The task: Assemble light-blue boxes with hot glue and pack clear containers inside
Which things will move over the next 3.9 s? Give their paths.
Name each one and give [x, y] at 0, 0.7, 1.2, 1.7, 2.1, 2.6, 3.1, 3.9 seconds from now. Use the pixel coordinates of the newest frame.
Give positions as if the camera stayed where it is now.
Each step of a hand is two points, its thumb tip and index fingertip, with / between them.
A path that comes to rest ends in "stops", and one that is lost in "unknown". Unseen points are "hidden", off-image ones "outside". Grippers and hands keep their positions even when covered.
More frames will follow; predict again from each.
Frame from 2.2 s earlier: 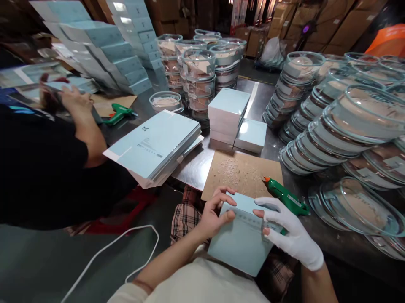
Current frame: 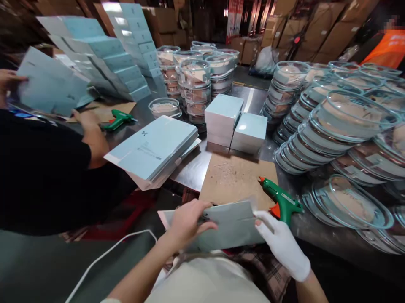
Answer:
green hot glue gun: [280, 200] [280, 200] [280, 200] [281, 200] [303, 209] [264, 232] [270, 219] [281, 195]
light-blue cardboard box: [218, 226] [255, 227] [252, 228] [233, 222] [237, 222] [246, 223] [238, 223] [240, 234]
left hand: [220, 228]/[215, 207] [233, 244]/[234, 209] [238, 253]/[231, 219] [228, 220]/[227, 210] [234, 212]/[231, 202] [246, 220]/[242, 209] [234, 216]/[230, 205] [227, 217]/[217, 193]

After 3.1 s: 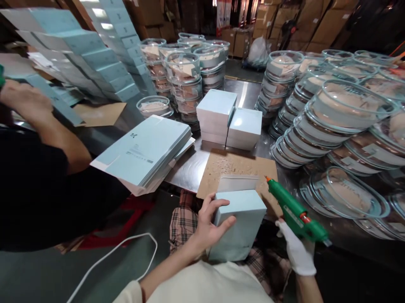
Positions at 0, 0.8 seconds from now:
green hot glue gun: [269, 215] [279, 191]
light-blue cardboard box: [237, 223] [240, 234]
left hand: [233, 216]/[228, 204] [225, 217]/[214, 193]

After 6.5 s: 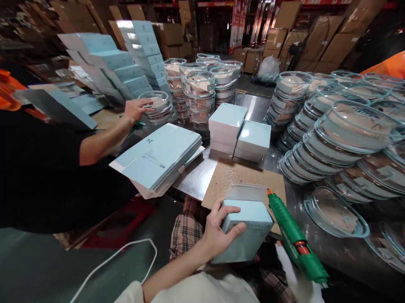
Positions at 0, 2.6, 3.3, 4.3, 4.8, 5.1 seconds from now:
green hot glue gun: [294, 238] [287, 210] stops
light-blue cardboard box: [244, 229] [257, 132] stops
light-blue cardboard box: [156, 154] [162, 149] [221, 248] [214, 253] [235, 230] [255, 233]
left hand: [244, 224]/[239, 212] [172, 140]/[147, 127] [222, 244]/[216, 226] [225, 253]/[222, 233] [215, 244]/[211, 213] [244, 254]/[237, 218]

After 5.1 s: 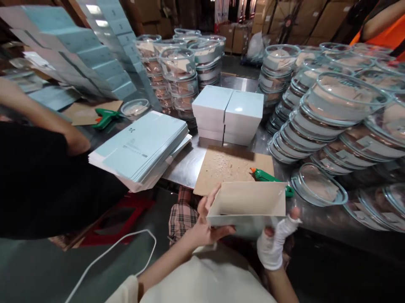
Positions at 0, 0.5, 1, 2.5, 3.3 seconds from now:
light-blue cardboard box: [246, 210] [249, 216] [230, 217] [232, 214] [236, 223]
left hand: [235, 230]/[228, 199] [236, 235]/[233, 211] [222, 208]/[220, 199] [228, 204]/[225, 194] [226, 210]/[218, 192]

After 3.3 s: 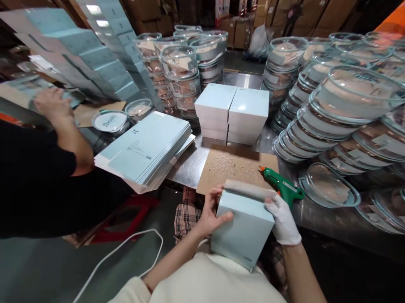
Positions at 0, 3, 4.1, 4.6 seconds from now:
green hot glue gun: [282, 186] [282, 186] [294, 186] [294, 189]
light-blue cardboard box: [242, 227] [247, 189] [234, 205] [249, 217]
clear lidded container: [328, 185] [238, 191] hidden hidden
left hand: [231, 214]/[223, 194] [220, 217]/[221, 187] [220, 208]/[216, 196] [246, 209]/[242, 199]
right hand: [264, 200]/[254, 192] [270, 221]/[281, 180] [294, 202]/[293, 205] unknown

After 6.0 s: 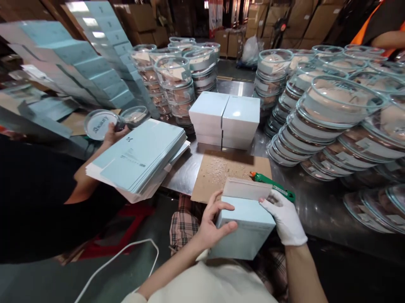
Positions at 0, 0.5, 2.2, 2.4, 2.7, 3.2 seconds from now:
light-blue cardboard box: [244, 226] [236, 233] [206, 95] stops
light-blue cardboard box: [139, 153] [139, 153] hidden [146, 146] [211, 217] [210, 233]
right hand: [257, 197]/[256, 192] [254, 224]/[247, 217] [236, 172]/[235, 156] [242, 186]/[244, 169] [247, 206]/[243, 202] [235, 231]/[229, 232]

